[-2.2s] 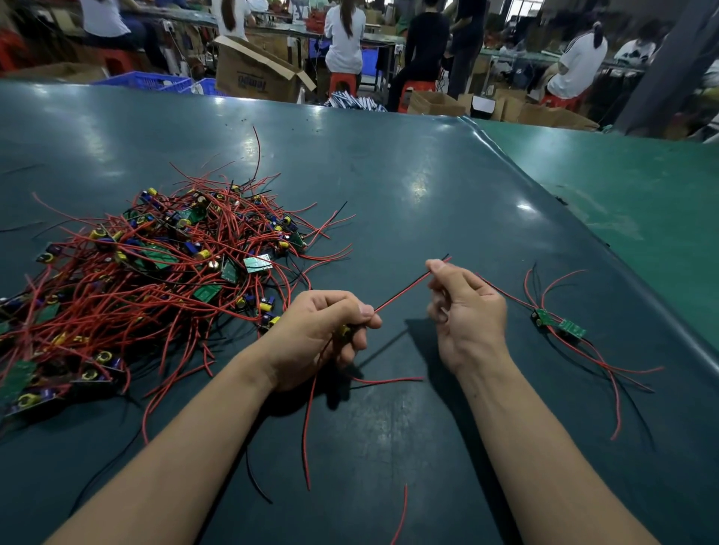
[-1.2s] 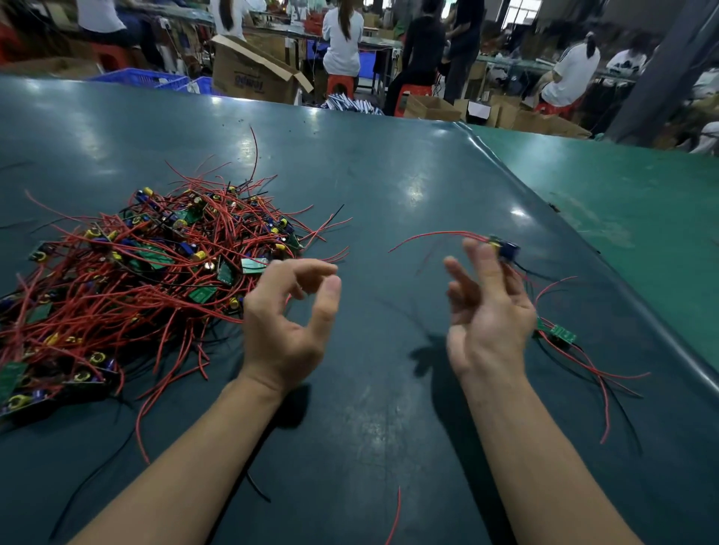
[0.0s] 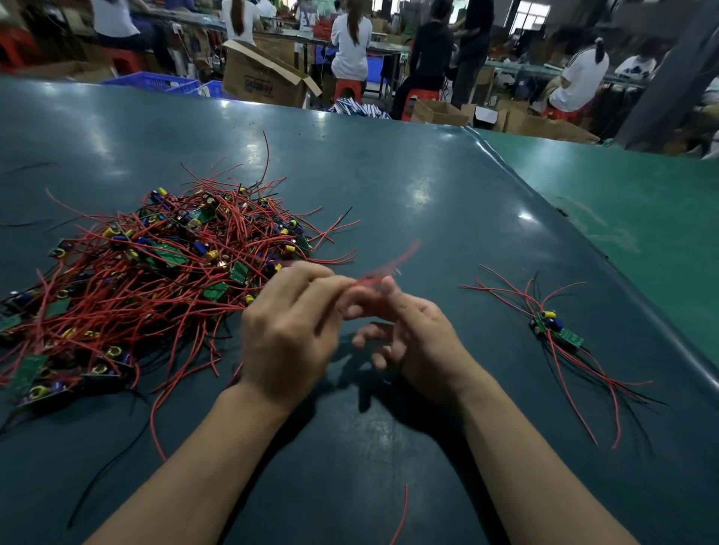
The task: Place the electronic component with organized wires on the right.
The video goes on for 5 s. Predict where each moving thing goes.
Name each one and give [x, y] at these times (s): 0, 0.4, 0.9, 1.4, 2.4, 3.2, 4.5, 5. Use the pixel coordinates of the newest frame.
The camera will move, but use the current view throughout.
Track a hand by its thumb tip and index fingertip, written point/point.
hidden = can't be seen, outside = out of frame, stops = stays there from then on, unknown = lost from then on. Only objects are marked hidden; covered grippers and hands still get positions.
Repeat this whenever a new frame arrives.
small circuit board with red and black wires: [362, 288] [439, 273] [410, 277] [368, 298] [361, 293] [364, 298] [370, 300] [358, 289]
left hand: [349, 282]/[345, 277] [335, 283]/[336, 273] [324, 274]/[316, 235] [368, 286]/[372, 284] [373, 305]/[360, 296] [371, 308]/[359, 303] [378, 315]/[366, 303] [367, 301]/[356, 287]
right hand: [376, 287]/[346, 302] [419, 271]/[403, 282] [422, 285]/[450, 319] [418, 268]/[380, 292] [410, 271]/[419, 285] [447, 271]/[445, 271] [391, 290]/[383, 298] [450, 278]/[439, 281]

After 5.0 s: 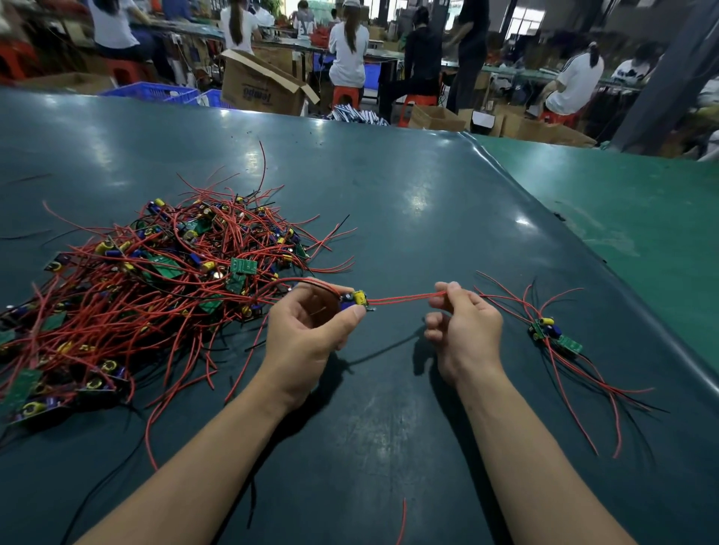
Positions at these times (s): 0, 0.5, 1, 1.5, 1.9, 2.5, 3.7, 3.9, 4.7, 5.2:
small circuit board with red and black wires: [354, 299] [366, 321] [368, 327] [367, 333] [369, 339] [375, 349] [376, 322] [406, 293] [419, 293] [490, 285]
left hand: [363, 311]/[352, 297] [365, 305]/[382, 311] [376, 314]/[375, 321] [376, 317]/[369, 330] [381, 324]/[373, 341] [388, 337]/[372, 346] [378, 309]/[381, 312] [374, 311]/[376, 321] [343, 309]/[355, 297] [320, 274]/[334, 291]
right hand: [447, 286]/[436, 289] [393, 287]/[374, 297] [388, 298]/[378, 304] [386, 298]/[369, 305] [406, 285]/[405, 282] [429, 273]/[431, 273] [388, 307]/[376, 308] [416, 278]/[416, 288] [420, 275]/[415, 303] [500, 273]/[482, 287]

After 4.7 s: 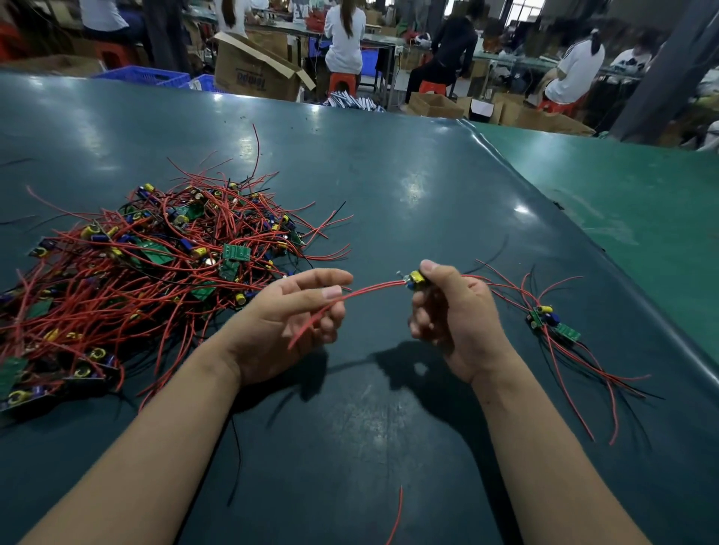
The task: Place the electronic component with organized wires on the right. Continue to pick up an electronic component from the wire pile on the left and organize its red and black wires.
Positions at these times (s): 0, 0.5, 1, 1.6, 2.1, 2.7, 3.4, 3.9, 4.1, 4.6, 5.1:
small circuit board with red and black wires: [417, 280] [489, 271] [498, 288] [510, 309] stops
small circuit board with red and black wires: [236, 253] [236, 253] [236, 253] [311, 274] [371, 291] [364, 301] [359, 291] [369, 296] [370, 298] [369, 300] [374, 303]
left hand: [339, 297]/[351, 284] [315, 261]/[329, 277] [314, 270]/[313, 279] [239, 257]/[234, 237] [353, 292]/[366, 291] [378, 318]/[364, 282] [359, 297]/[354, 289] [370, 304]/[363, 299] stops
right hand: [417, 261]/[412, 290] [498, 260]/[480, 275] [486, 280]/[485, 283] [452, 276]/[445, 269] [379, 278]/[364, 285] [374, 289]/[376, 286] [370, 289]/[369, 283] [385, 274]/[380, 289] [405, 274]/[402, 271] [421, 271]/[421, 257] [465, 270]/[458, 266]

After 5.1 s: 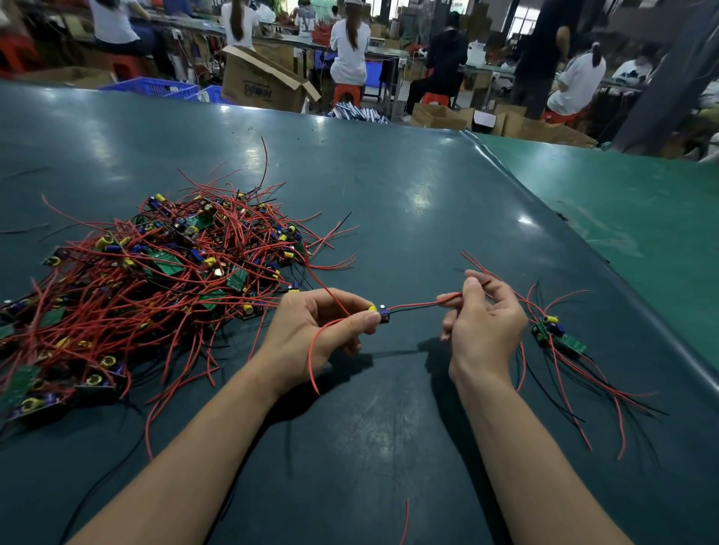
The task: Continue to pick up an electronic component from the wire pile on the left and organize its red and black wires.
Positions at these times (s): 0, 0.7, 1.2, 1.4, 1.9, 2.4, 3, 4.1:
small circuit board with red and black wires: [380, 314] [372, 304] [377, 309] [377, 308] [324, 266] [350, 292] [365, 302] [365, 324]
left hand: [375, 319]/[372, 314] [371, 312]/[366, 303] [374, 316]/[371, 312] [373, 314]/[371, 311] [328, 267]/[317, 262] [352, 299]/[344, 295] [376, 307]/[369, 285] [380, 330]/[370, 313]
right hand: [470, 281]/[464, 278] [384, 294]/[373, 296] [444, 273]/[432, 280] [457, 275]/[442, 282] [418, 278]/[412, 282] [348, 313]/[358, 269] [391, 285]/[382, 291] [440, 273]/[446, 267]

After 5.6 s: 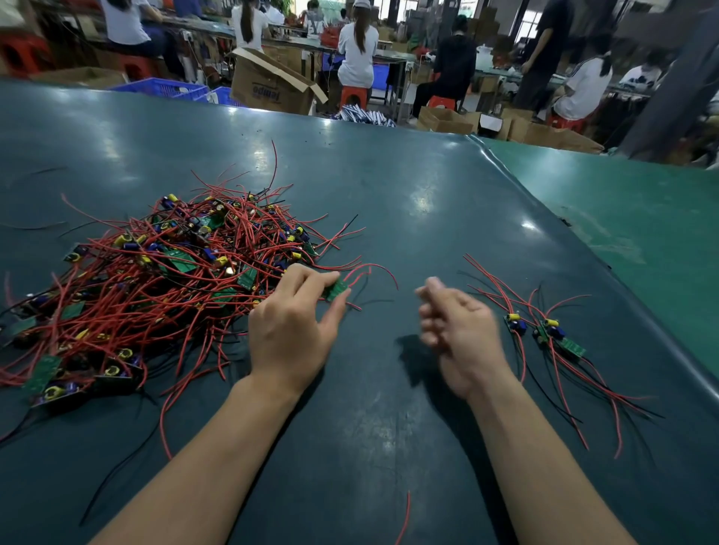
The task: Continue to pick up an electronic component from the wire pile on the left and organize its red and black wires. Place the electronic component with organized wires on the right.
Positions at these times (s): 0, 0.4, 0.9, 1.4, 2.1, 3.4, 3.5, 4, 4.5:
small circuit board with red and black wires: [335, 290] [376, 317] [525, 294] [535, 328] stops
small circuit board with red and black wires: hidden hidden hidden hidden hidden [319, 251] [378, 298] [418, 283] [390, 293]
left hand: [344, 293]/[335, 278] [380, 326]/[369, 293] [305, 272]/[303, 269] [237, 274]/[216, 253] [232, 267]/[222, 265] [314, 267]/[316, 243] [363, 297]/[374, 281] [401, 362]/[382, 359] [400, 326]/[392, 280]
right hand: [425, 280]/[418, 297] [380, 299]/[370, 323] [523, 283]/[513, 293] [435, 287]/[424, 301] [411, 292]/[401, 308] [352, 327]/[342, 312] [364, 314]/[359, 310] [429, 277]/[426, 273] [406, 284]/[391, 282]

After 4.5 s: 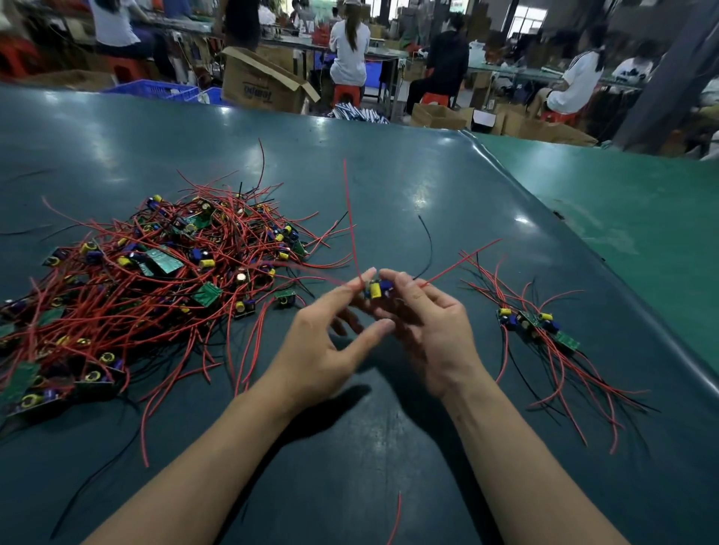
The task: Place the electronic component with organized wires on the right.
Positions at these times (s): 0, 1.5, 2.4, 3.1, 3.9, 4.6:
small circuit board with red and black wires: [379, 289] [364, 300] [361, 298] [320, 279] [357, 308] [369, 313]
left hand: [389, 322]/[380, 276] [372, 313]/[369, 299] [368, 314]/[360, 296] [326, 275]/[317, 265] [369, 321]/[359, 300] [378, 323]/[369, 304]
right hand: [394, 279]/[379, 278] [465, 277]/[469, 276] [387, 285]/[375, 289] [354, 312]/[354, 274] [416, 274]/[418, 280] [491, 265]/[470, 289]

